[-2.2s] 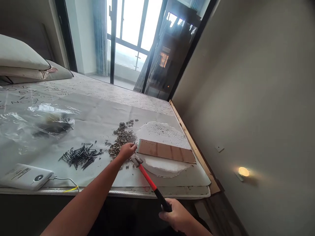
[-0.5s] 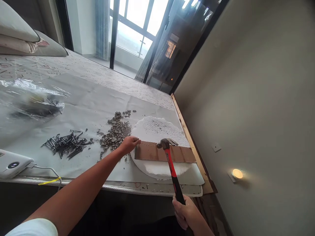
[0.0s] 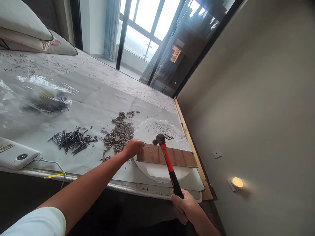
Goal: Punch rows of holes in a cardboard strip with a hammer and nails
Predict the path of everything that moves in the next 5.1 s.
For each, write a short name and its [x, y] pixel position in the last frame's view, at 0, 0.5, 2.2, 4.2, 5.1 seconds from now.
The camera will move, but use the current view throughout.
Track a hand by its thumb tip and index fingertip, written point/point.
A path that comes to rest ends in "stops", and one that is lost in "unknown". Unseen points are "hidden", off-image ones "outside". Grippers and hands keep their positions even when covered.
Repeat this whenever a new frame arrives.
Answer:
red and black claw hammer: [171, 172] [168, 165] [158, 171] [158, 171] [166, 186]
right hand: [171, 194]/[176, 201] [166, 185]/[171, 193] [155, 189]/[163, 194] [153, 192]/[161, 196] [164, 208]/[169, 216]

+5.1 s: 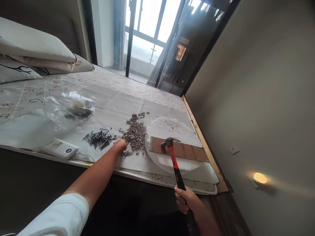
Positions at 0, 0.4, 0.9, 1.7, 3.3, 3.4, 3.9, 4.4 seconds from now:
small metal nail: hidden [148, 132] [155, 133] [156, 135] hidden [161, 139] stops
left hand: [128, 148]/[128, 145] [147, 134]/[148, 133] [154, 133]/[156, 135] [155, 135]/[157, 136] unknown

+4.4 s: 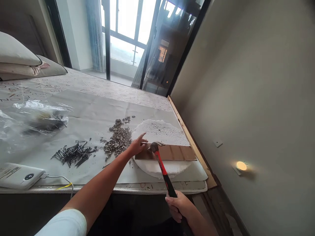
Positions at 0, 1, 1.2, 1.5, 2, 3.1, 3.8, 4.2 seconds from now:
red and black claw hammer: [165, 176] [163, 159] [154, 165] [155, 163] [158, 162] [161, 157] [158, 161] [158, 161]
left hand: [144, 145]/[146, 133] [143, 145]/[144, 147] [143, 145]/[143, 149] [143, 146]/[144, 148] [143, 146]/[145, 149] stops
right hand: [165, 197]/[170, 201] [162, 176]/[171, 186] [157, 178]/[167, 186] [156, 177]/[166, 185] [157, 178]/[167, 187] [156, 175]/[165, 182] [154, 178]/[163, 184] [155, 177]/[163, 185]

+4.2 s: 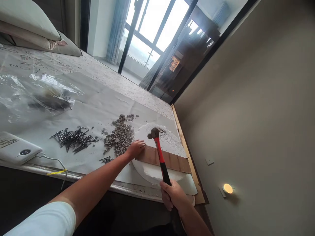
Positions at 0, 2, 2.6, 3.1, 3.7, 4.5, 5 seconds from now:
red and black claw hammer: [163, 165] [172, 181] [175, 180] [170, 181] [168, 181] [171, 169] [164, 163]
small metal nail: hidden hidden [148, 141] [147, 143] [146, 145] stops
right hand: [159, 180]/[163, 189] [172, 198]/[170, 205] [178, 197]/[175, 204] [168, 199]/[170, 204] [168, 200]/[169, 207] [171, 185]/[175, 193] [157, 181]/[163, 187]

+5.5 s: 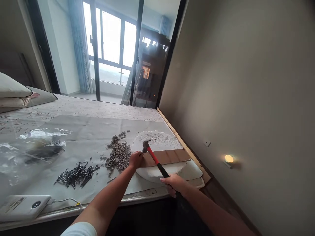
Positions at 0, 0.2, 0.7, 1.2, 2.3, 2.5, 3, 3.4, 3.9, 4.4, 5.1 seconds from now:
red and black claw hammer: [158, 165] [162, 159] [160, 161] [159, 163] [169, 171] [173, 169] [174, 169] [171, 170] [168, 162] [166, 158] [165, 160]
small metal nail: hidden hidden hidden hidden [124, 158] [140, 151] [147, 151] [147, 153] stops
left hand: [143, 153]/[144, 155] [144, 154]/[144, 156] [144, 156]/[145, 158] [125, 160]/[129, 157] [126, 159]/[125, 161] [142, 150]/[141, 152] [148, 150]/[145, 155] [147, 152]/[145, 158] [147, 153]/[145, 159] unknown
right hand: [159, 178]/[167, 180] [161, 175]/[167, 178] [162, 175]/[168, 177] [158, 177]/[165, 181] [170, 181]/[175, 192] [175, 179]/[178, 188] [176, 180]/[178, 189] [173, 181]/[176, 190] [170, 173]/[175, 181] [165, 173]/[171, 178] [164, 174]/[171, 180]

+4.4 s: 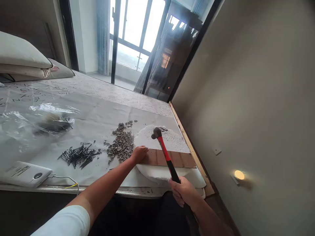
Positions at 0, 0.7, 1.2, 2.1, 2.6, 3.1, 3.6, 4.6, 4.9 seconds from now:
red and black claw hammer: [169, 163] [167, 165] [167, 166] [164, 174] [167, 177] [170, 175] [172, 172] [169, 173] [175, 169]
small metal nail: hidden hidden hidden hidden [114, 162] [140, 147] [151, 148] [149, 151] [149, 152]
right hand: [165, 180]/[171, 188] [164, 181]/[169, 188] [165, 181]/[169, 187] [163, 190]/[166, 197] [166, 190]/[167, 196] [169, 188]/[170, 194] [172, 185]/[172, 192] [169, 188]/[169, 194] [175, 186]/[178, 193]

